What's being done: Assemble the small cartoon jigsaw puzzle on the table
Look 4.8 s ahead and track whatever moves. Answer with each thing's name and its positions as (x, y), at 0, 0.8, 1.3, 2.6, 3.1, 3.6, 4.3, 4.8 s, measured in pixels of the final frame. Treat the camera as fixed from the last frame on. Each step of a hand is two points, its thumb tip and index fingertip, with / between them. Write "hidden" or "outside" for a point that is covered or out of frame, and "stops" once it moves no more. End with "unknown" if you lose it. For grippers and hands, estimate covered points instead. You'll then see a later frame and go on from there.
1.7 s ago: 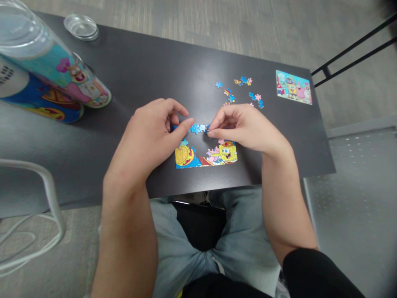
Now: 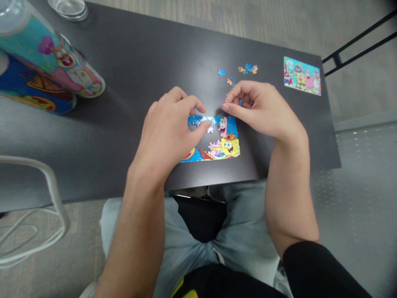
yellow and blue jigsaw piece: (242, 70) (242, 70) (242, 70) (242, 70) (242, 70) (240, 70) (240, 77) (240, 77)
blue jigsaw piece with pink tip: (229, 94) (229, 94) (227, 98) (237, 103) stops
left hand: (205, 125)/(205, 119) (203, 116)/(202, 116) (187, 108)/(185, 107) (188, 107)/(189, 105) (189, 106)/(185, 107) (188, 104)/(185, 107) (191, 104)/(187, 107) (193, 106)/(187, 109)
right hand: (216, 111)/(227, 110) (234, 88)/(230, 86) (221, 104)/(229, 100) (232, 104)/(239, 96) (246, 105)/(256, 98) (239, 80)/(235, 71) (254, 73)/(244, 63) (243, 82)/(244, 76)

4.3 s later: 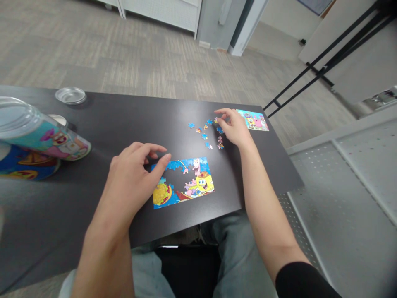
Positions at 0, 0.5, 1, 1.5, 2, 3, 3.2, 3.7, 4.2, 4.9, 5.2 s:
yellow and pink jigsaw piece: (216, 120) (214, 124) (205, 136) (183, 168) (179, 165) (182, 175) (184, 177) (182, 188) (183, 192) (184, 189) (185, 188)
left hand: (168, 155)/(167, 156) (170, 156)/(167, 157) (172, 158)/(169, 155) (190, 167)/(186, 154) (192, 167)/(186, 155) (197, 172)/(181, 171) (199, 175)/(182, 174) (180, 166)/(175, 171) (175, 171)/(171, 170) (172, 181)/(172, 173) (173, 180)/(172, 172)
right hand: (219, 121)/(211, 116) (213, 127)/(213, 124) (201, 134)/(207, 128) (181, 166)/(192, 155) (182, 168)/(186, 150) (186, 160)/(193, 148) (187, 175)/(192, 158) (182, 188)/(185, 180) (187, 191)/(182, 193) (189, 188)/(186, 184) (192, 189)/(191, 187)

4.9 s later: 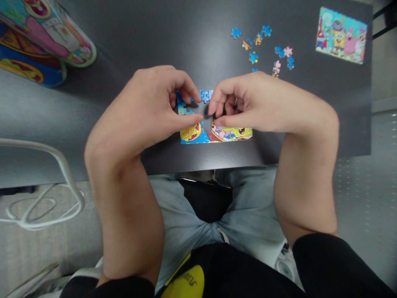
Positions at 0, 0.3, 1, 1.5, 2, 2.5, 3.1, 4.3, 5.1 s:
pink and multicolored jigsaw piece: (275, 74) (275, 74) (275, 74) (275, 74) (269, 77) (263, 74) (234, 93) (265, 99) (265, 99)
orange and blue jigsaw piece: (246, 45) (246, 45) (246, 45) (246, 45) (246, 45) (246, 45) (246, 45) (239, 46) (215, 83)
left hand: (197, 115)/(197, 106) (198, 115)/(197, 106) (202, 111)/(193, 106) (202, 102)/(189, 103) (202, 101)/(191, 103) (201, 100)/(193, 102) (197, 101)/(192, 100) (197, 97)/(190, 100) (194, 104)/(190, 99)
right hand: (216, 127)/(215, 121) (220, 130)/(221, 125) (255, 66)/(268, 69) (277, 71)/(286, 70) (256, 90)/(270, 82) (257, 84)/(264, 80) (225, 106)/(237, 93) (244, 52)/(236, 51) (214, 93)/(215, 87)

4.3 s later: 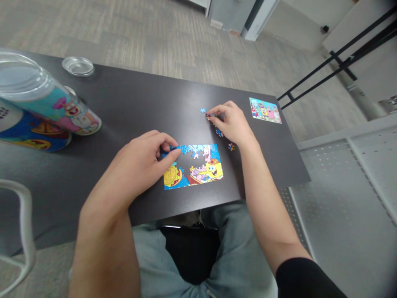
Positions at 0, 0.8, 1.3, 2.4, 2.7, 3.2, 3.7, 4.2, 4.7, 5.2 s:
pink and multicolored jigsaw piece: (231, 147) (231, 147) (231, 147) (231, 147) (231, 147) (230, 145) (231, 141) (228, 143) (225, 144) (202, 155)
orange and blue jigsaw piece: (208, 117) (193, 145) (184, 170) (189, 171) stops
left hand: (181, 152)/(176, 153) (178, 157)/(176, 152) (176, 160)/(177, 151) (179, 158)/(177, 150) (181, 158)/(175, 151) (179, 157)/(174, 151) (180, 155)/(175, 150) stops
right hand: (213, 119)/(207, 118) (193, 150)/(194, 145) (186, 178)/(186, 170) (196, 156)/(198, 151) (232, 135)/(237, 132) (232, 150)/(232, 148) (232, 145)/(233, 141) (230, 145)/(232, 144) (220, 148)/(222, 146) (200, 163)/(207, 152)

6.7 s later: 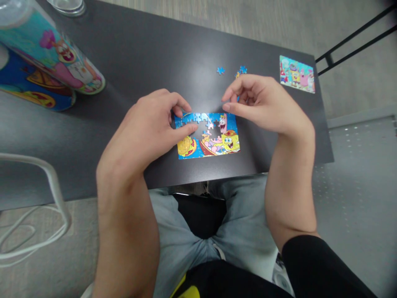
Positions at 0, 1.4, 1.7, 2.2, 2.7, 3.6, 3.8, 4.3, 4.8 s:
yellow and blue jigsaw piece: (238, 75) (232, 87) (206, 120) (198, 133) (201, 133) stops
pink jigsaw piece: (251, 94) (251, 94) (251, 94) (251, 94) (250, 95) (248, 95) (247, 100) (222, 125) (212, 130)
left hand: (192, 128)/(189, 118) (195, 118)/(189, 116) (191, 121)/(187, 115) (190, 123)/(189, 117) (192, 126)/(190, 116) (193, 118)/(185, 112) stops
right hand: (216, 112)/(223, 105) (228, 87)/(239, 79) (204, 125)/(208, 117) (194, 142)/(202, 133) (207, 123)/(213, 118) (241, 106)/(250, 98) (240, 103)/(251, 96) (216, 127)/(221, 120) (211, 137)/(215, 129)

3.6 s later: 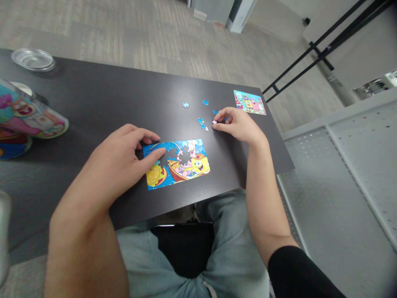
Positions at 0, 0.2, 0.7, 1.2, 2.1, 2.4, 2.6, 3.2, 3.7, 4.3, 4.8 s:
pink jigsaw piece: (215, 123) (213, 127) (190, 153) (183, 158) (185, 145) (183, 155) (181, 158) (184, 154) (182, 157) (184, 160) hidden
left hand: (163, 149)/(158, 143) (165, 150)/(159, 144) (164, 151)/(160, 146) (166, 150)/(160, 146) (169, 151)/(162, 148) (169, 152)/(163, 148) (170, 153)/(165, 148) (171, 153)/(164, 147) (175, 159)/(169, 150) (192, 157)/(178, 146) (181, 152)/(176, 147)
right hand: (210, 131)/(217, 124) (208, 130)/(215, 123) (183, 156)/(190, 148) (182, 165)/(186, 157) (182, 158)/(180, 148) (181, 160)/(185, 156) (179, 165)/(182, 161) (185, 159)/(188, 155) (180, 162)/(188, 156) (184, 148)/(195, 141) (215, 118)/(220, 116)

